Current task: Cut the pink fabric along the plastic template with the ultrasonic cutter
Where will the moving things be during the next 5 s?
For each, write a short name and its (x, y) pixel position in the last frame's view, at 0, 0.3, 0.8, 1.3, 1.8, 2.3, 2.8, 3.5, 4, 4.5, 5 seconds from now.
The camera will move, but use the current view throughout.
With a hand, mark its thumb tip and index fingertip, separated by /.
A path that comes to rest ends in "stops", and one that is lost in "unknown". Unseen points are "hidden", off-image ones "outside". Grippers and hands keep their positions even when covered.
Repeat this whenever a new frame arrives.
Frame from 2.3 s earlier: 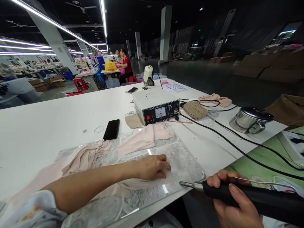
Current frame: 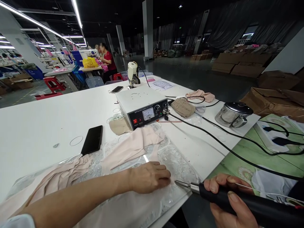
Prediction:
black ultrasonic cutter: (247, 203) (245, 201) (241, 202) (240, 202) (243, 202) (243, 201) (244, 202) (244, 199) (240, 198) stops
right hand: (231, 190)/(230, 184) (231, 190)/(232, 184) (232, 192)/(234, 188) (234, 193)/(235, 188) (236, 190)/(238, 188) (233, 190)/(233, 185) (235, 192)/(238, 187) (233, 189)/(235, 185) (226, 187)/(228, 181) (221, 186)/(225, 185) (221, 187)/(223, 184)

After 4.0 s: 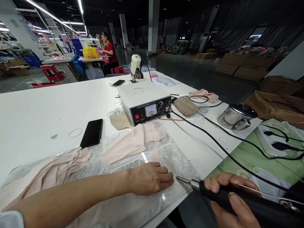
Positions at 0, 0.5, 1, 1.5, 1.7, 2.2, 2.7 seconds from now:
black ultrasonic cutter: (245, 201) (243, 198) (244, 200) (252, 204) (254, 205) (248, 203) (242, 200)
pale pink fabric piece: (132, 205) (132, 205) (132, 205) (132, 205) (132, 205) (136, 204) (139, 207)
right hand: (230, 188)/(233, 183) (226, 188)/(229, 187) (226, 189)/(228, 186) (226, 188)/(229, 184) stops

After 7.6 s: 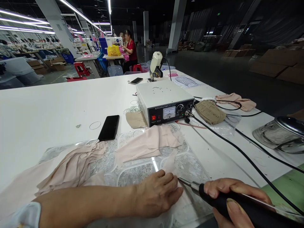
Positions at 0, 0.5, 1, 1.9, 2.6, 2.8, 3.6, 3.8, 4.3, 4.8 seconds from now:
black ultrasonic cutter: (247, 208) (267, 220) (265, 196) (283, 223) (274, 222) (269, 219) (269, 217) (267, 215) (265, 212) (272, 218)
pale pink fabric piece: (169, 206) (165, 211) (157, 206) (153, 200) stops
left hand: (175, 196)/(179, 189) (173, 204)/(180, 199) (171, 195)/(181, 191) (167, 192)/(178, 192) (168, 193)/(177, 192) (167, 193)/(177, 192) (167, 193)/(176, 192) (168, 192)/(177, 192) (167, 193)/(177, 193) (169, 184)/(176, 181)
right hand: (225, 191)/(233, 192) (243, 200)/(253, 200) (222, 169)/(227, 166) (244, 193)/(248, 189) (236, 195)/(240, 192) (233, 193)/(237, 191) (234, 191)/(238, 190) (233, 192)/(237, 190) (229, 186)/(233, 189) (238, 195)/(240, 194)

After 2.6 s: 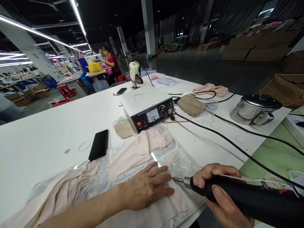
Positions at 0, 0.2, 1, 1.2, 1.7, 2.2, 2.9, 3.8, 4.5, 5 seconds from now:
black ultrasonic cutter: (241, 194) (238, 192) (235, 191) (234, 190) (232, 188) (235, 191) (236, 192) (221, 167) (223, 174) (218, 177)
left hand: (164, 196)/(173, 192) (163, 196)/(173, 192) (164, 196)/(172, 193) (164, 195)/(173, 192) (163, 197)/(173, 193) (164, 187)/(171, 181) (164, 186)/(169, 181) (165, 184)/(168, 180) (163, 185)/(167, 181) (163, 185)/(167, 182)
right hand: (212, 180)/(215, 175) (210, 178)/(213, 175) (210, 176)/(213, 174) (209, 177)/(213, 174) (205, 173)/(209, 174) (211, 179)/(213, 177) (210, 182)/(211, 181) (200, 158)/(202, 155) (206, 165)/(207, 161) (206, 171)/(209, 167)

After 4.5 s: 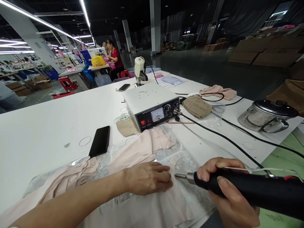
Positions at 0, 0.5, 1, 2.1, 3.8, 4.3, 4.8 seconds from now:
black ultrasonic cutter: (245, 187) (240, 191) (234, 186) (256, 192) (230, 211) stops
pale pink fabric piece: (152, 206) (152, 206) (152, 206) (152, 206) outside hidden outside
left hand: (166, 187)/(170, 184) (166, 188)/(170, 185) (167, 188)/(170, 185) (163, 187)/(169, 183) outside outside outside/(47, 224)
right hand: (218, 173)/(220, 168) (219, 180)/(222, 175) (210, 174)/(215, 173) (229, 176)/(233, 171) outside/(153, 197) unknown

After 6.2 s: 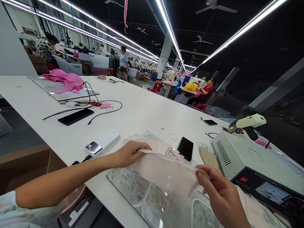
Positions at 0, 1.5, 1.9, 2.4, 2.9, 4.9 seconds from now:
pale pink fabric piece: (166, 174) (138, 138) stops
pale pink fabric piece: (254, 209) (254, 209) (244, 199) (269, 214) outside outside
left hand: (140, 152)/(150, 155) outside (222, 196)/(221, 188) (232, 202)/(227, 204) (177, 217)/(174, 221) outside
right hand: (198, 171)/(194, 171) (230, 200)/(232, 194) (230, 200)/(232, 195) (241, 208)/(243, 204) outside unknown

